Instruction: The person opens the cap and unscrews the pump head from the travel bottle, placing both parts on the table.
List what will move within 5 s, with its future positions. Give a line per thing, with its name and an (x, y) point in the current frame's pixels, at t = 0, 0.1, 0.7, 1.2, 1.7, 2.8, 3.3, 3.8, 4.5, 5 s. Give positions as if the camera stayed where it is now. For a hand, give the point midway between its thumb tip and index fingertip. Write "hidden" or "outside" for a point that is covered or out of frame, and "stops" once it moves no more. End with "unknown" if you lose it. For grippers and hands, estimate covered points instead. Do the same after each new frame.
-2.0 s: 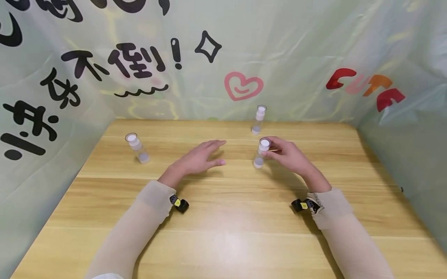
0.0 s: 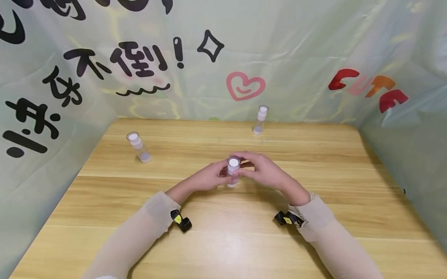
clear travel bottle body: (233, 178) (232, 179) (231, 183) (230, 185) (229, 184) (230, 186) (229, 185) (226, 179) (225, 174) (224, 173)
clear plastic cap: (234, 164) (233, 165) (232, 169) (231, 171) (231, 171) (241, 160) (242, 159) (250, 152) (256, 151) (260, 153)
white pump head: (233, 166) (233, 167) (231, 170) (231, 172) (231, 172) (231, 173) (231, 173) (227, 166) (225, 161) (224, 160)
left hand: (243, 172) (243, 174) (241, 181) (238, 183) (238, 184) (240, 186) (241, 185) (238, 177) (235, 172) (234, 171)
right hand: (235, 166) (234, 165) (230, 170) (229, 174) (229, 175) (238, 164) (240, 161) (249, 154) (256, 153) (260, 154)

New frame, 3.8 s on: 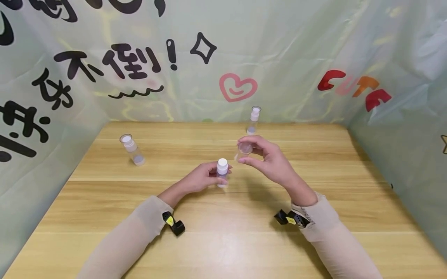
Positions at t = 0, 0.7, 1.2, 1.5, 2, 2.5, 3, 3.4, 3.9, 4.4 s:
clear plastic cap: (244, 150) (250, 150) (254, 151) (256, 154) (256, 162) (254, 169) stops
right hand: (243, 152) (250, 151) (254, 153) (256, 156) (257, 164) (256, 171) (256, 166) (249, 161) (229, 159) (221, 160)

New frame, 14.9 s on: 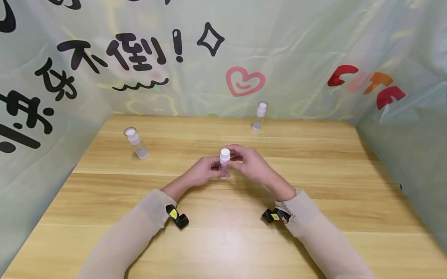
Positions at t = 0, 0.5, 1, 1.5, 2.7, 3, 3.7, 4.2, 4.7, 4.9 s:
white pump head: (225, 155) (225, 156) (225, 156) (225, 156) (225, 156) (225, 156) (226, 154) (230, 149) (236, 145) (241, 143)
right hand: (226, 159) (226, 158) (222, 160) (224, 159) (223, 159) (222, 159) (224, 158) (230, 153) (236, 147) (241, 145)

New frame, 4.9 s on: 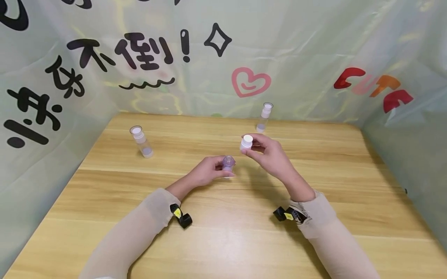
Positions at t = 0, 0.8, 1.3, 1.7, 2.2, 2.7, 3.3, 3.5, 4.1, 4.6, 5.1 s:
white pump head: (247, 143) (265, 148) (277, 151) (284, 157) (290, 165) (291, 170) stops
left hand: (238, 171) (238, 169) (237, 169) (237, 169) (237, 169) (237, 169) (238, 169) (238, 169) (238, 169) (234, 166) (221, 163)
right hand: (246, 146) (265, 151) (277, 154) (285, 159) (293, 166) (295, 170) (295, 170) (296, 169) stops

